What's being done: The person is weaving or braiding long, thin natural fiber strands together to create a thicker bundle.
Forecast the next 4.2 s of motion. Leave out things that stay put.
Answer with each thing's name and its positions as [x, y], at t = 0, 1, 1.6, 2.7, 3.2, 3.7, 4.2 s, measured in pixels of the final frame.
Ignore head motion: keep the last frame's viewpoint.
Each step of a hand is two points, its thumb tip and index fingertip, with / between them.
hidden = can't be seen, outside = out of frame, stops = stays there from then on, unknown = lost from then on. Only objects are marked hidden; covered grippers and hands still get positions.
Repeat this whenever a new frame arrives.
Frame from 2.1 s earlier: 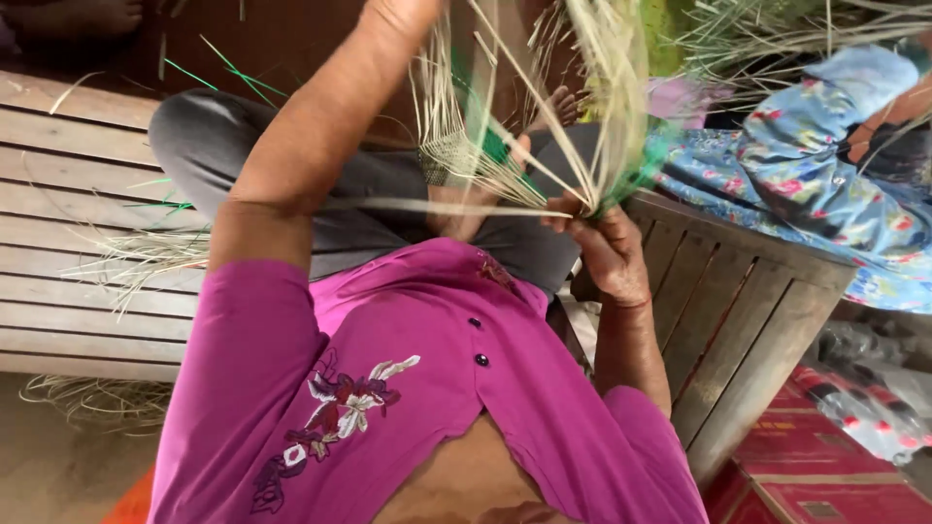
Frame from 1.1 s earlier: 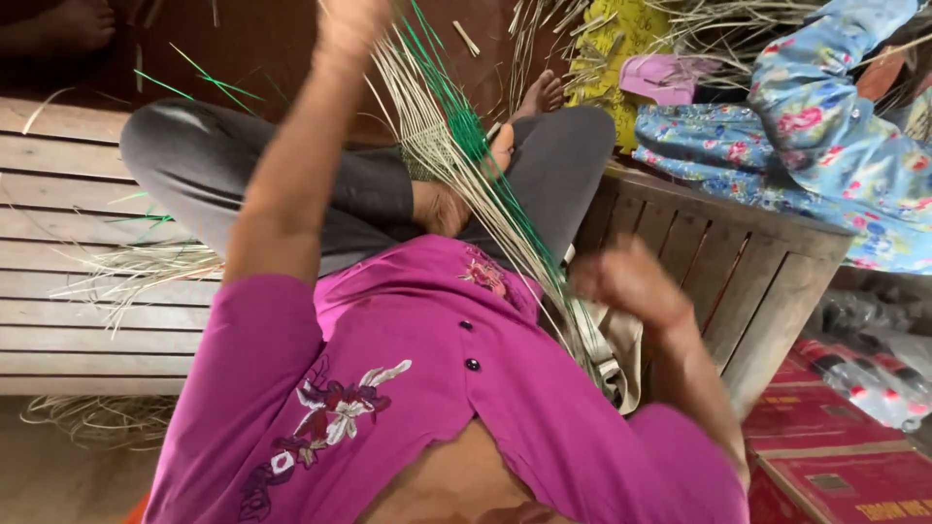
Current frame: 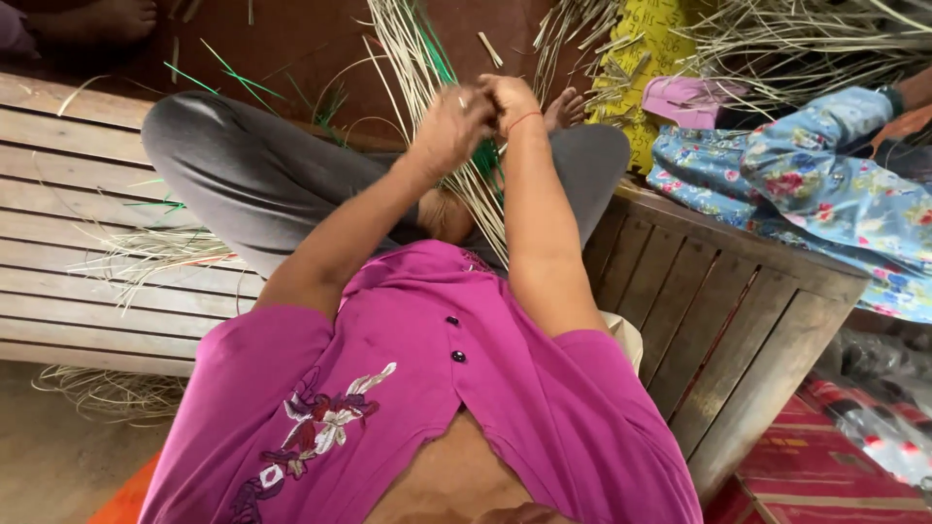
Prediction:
woven bundle of straw and green fiber strands: [460, 143] [471, 142] [478, 144] [480, 168] [477, 138] [483, 155] [476, 144]
left hand: [494, 127]/[494, 112] [479, 113]/[479, 108] [477, 111]/[473, 113] [485, 110]/[476, 92] [465, 91]/[457, 89] [501, 109]/[485, 111] [471, 99]/[457, 96]
right hand: [480, 91]/[474, 71] [478, 100]/[477, 99] [465, 85]/[449, 85] [403, 125]/[398, 136] [490, 71]/[485, 79] [545, 20]/[531, 40] [475, 93]/[487, 112]

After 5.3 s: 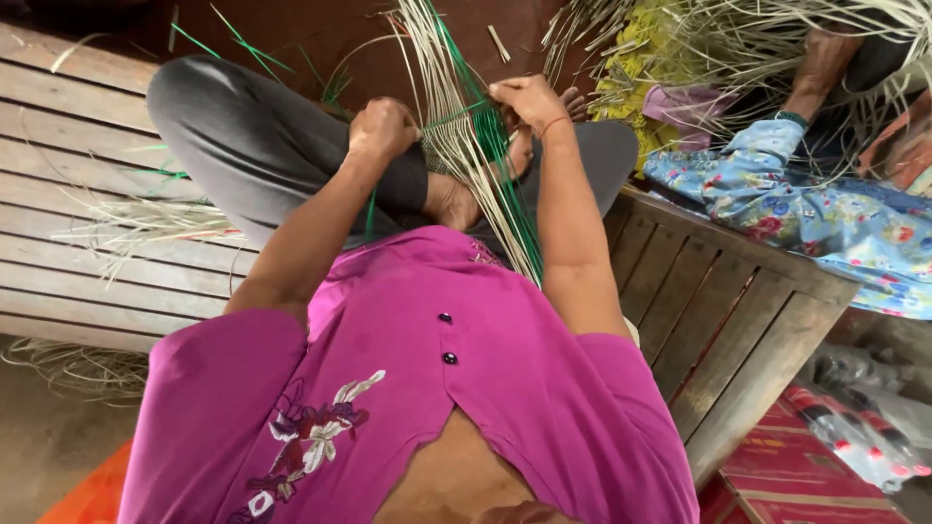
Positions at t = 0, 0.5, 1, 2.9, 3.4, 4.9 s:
left hand: [414, 130]/[413, 137] [409, 130]/[415, 125] [389, 89]/[401, 91] [186, 165]/[183, 178] [425, 91]/[396, 84] [433, 95]/[421, 92]

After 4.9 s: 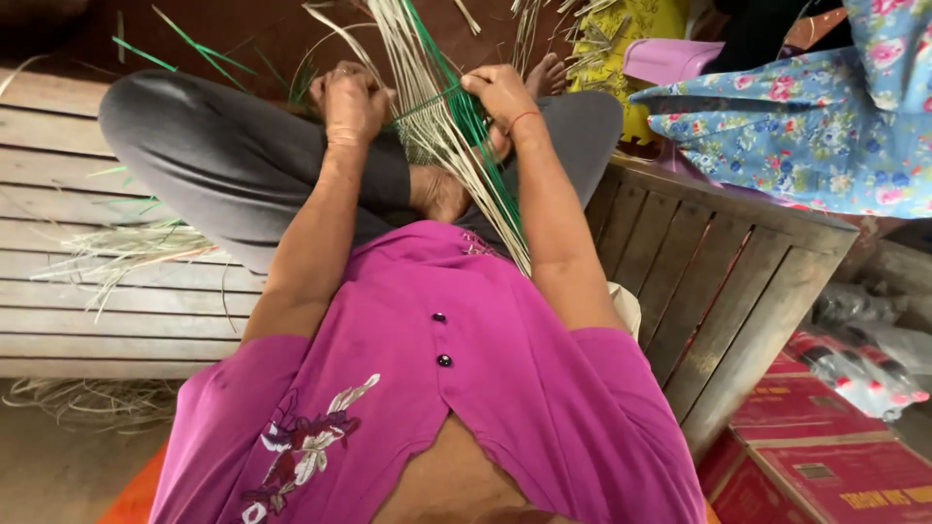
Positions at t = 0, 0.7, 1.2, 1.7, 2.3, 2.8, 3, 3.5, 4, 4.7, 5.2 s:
woven bundle of straw and green fiber strands: [441, 124] [423, 138] [430, 114] [417, 115] [411, 121] [418, 121] stops
left hand: [394, 90]/[381, 89] [386, 86]/[393, 86] [392, 92]/[386, 87] [382, 93]/[376, 84] [382, 97]/[378, 88] [392, 107]/[386, 96] [397, 115]/[391, 106] [383, 91]/[376, 87] [396, 103]/[390, 83] [388, 106]/[387, 87] [396, 104]/[397, 93]
right hand: [461, 78]/[460, 77] [351, 92]/[365, 103] [458, 105]/[453, 71] [406, 95]/[416, 95] [396, 104]/[403, 104] [403, 94]/[418, 92] [391, 76]/[414, 73] [404, 105]/[410, 90] [395, 76]/[411, 78] [418, 101]/[414, 98] [418, 105]/[425, 102]

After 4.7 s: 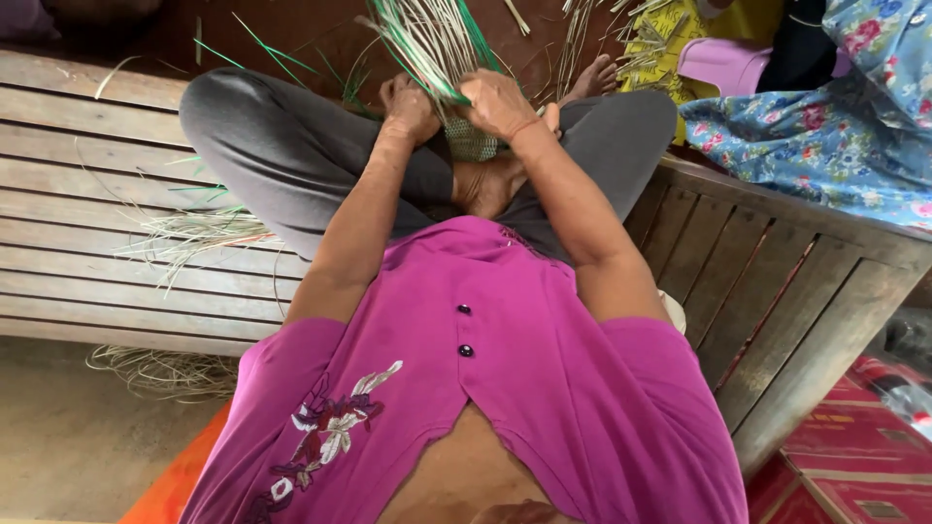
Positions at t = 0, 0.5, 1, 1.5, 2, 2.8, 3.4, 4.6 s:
left hand: [434, 109]/[435, 91] [443, 108]/[444, 97] [436, 108]/[438, 106] [444, 104]/[438, 104] [439, 108]/[434, 112] [446, 113]/[443, 108] [454, 107]/[445, 115] [459, 111]/[460, 106]
right hand: [463, 105]/[460, 102] [463, 108]/[470, 106] [462, 115]/[467, 109] [462, 114]/[467, 102] [464, 106]/[472, 96] [478, 97]/[488, 98] [472, 111]/[483, 96] [484, 94]/[495, 94]

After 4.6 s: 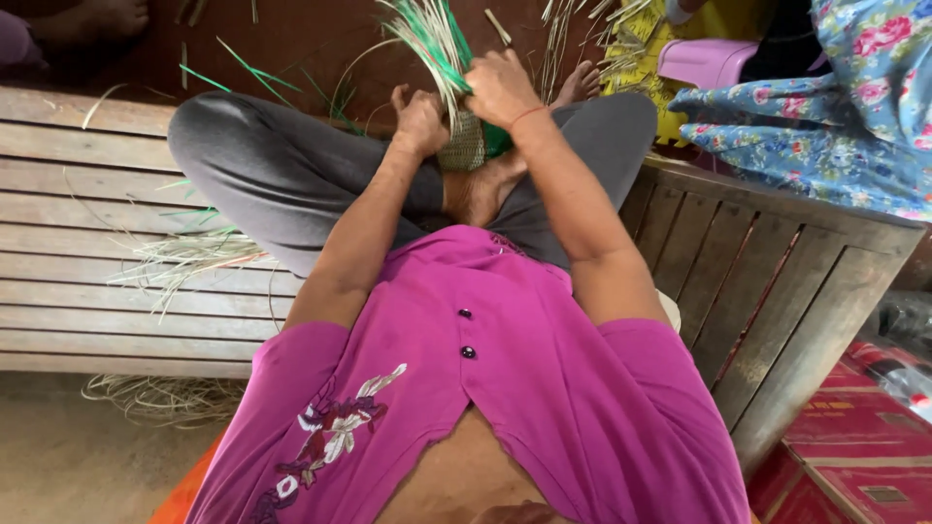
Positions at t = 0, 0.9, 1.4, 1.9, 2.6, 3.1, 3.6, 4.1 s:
left hand: [443, 119]/[443, 115] [440, 116]/[434, 122] [445, 117]/[442, 120] [448, 119]/[449, 116] [452, 115]/[451, 108] [462, 111]/[456, 113] [455, 100]/[442, 109] [454, 111]/[451, 110]
right hand: [466, 101]/[477, 101] [470, 114]/[471, 103] [472, 105]/[485, 101] [456, 74]/[477, 72] [468, 96]/[480, 94] [471, 79]/[479, 77] [474, 118]/[486, 112] [478, 100]/[491, 97]

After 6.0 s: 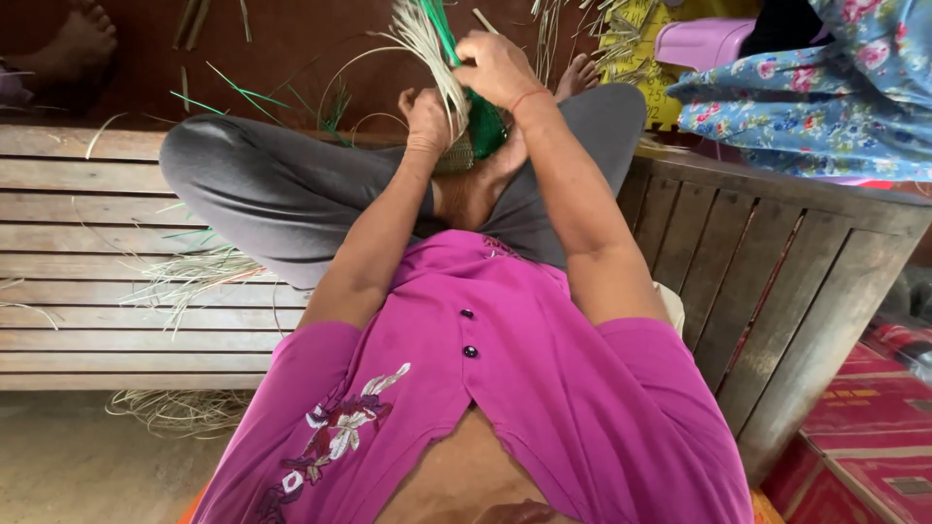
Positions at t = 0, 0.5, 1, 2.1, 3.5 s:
left hand: [446, 96]/[448, 82] [421, 110]/[435, 125] [438, 110]/[444, 119] [424, 104]/[442, 119] [410, 72]/[419, 81]
right hand: [459, 73]/[471, 73] [471, 108]/[481, 102] [467, 94]/[471, 88] [475, 91]/[481, 91] [473, 98]/[478, 95]

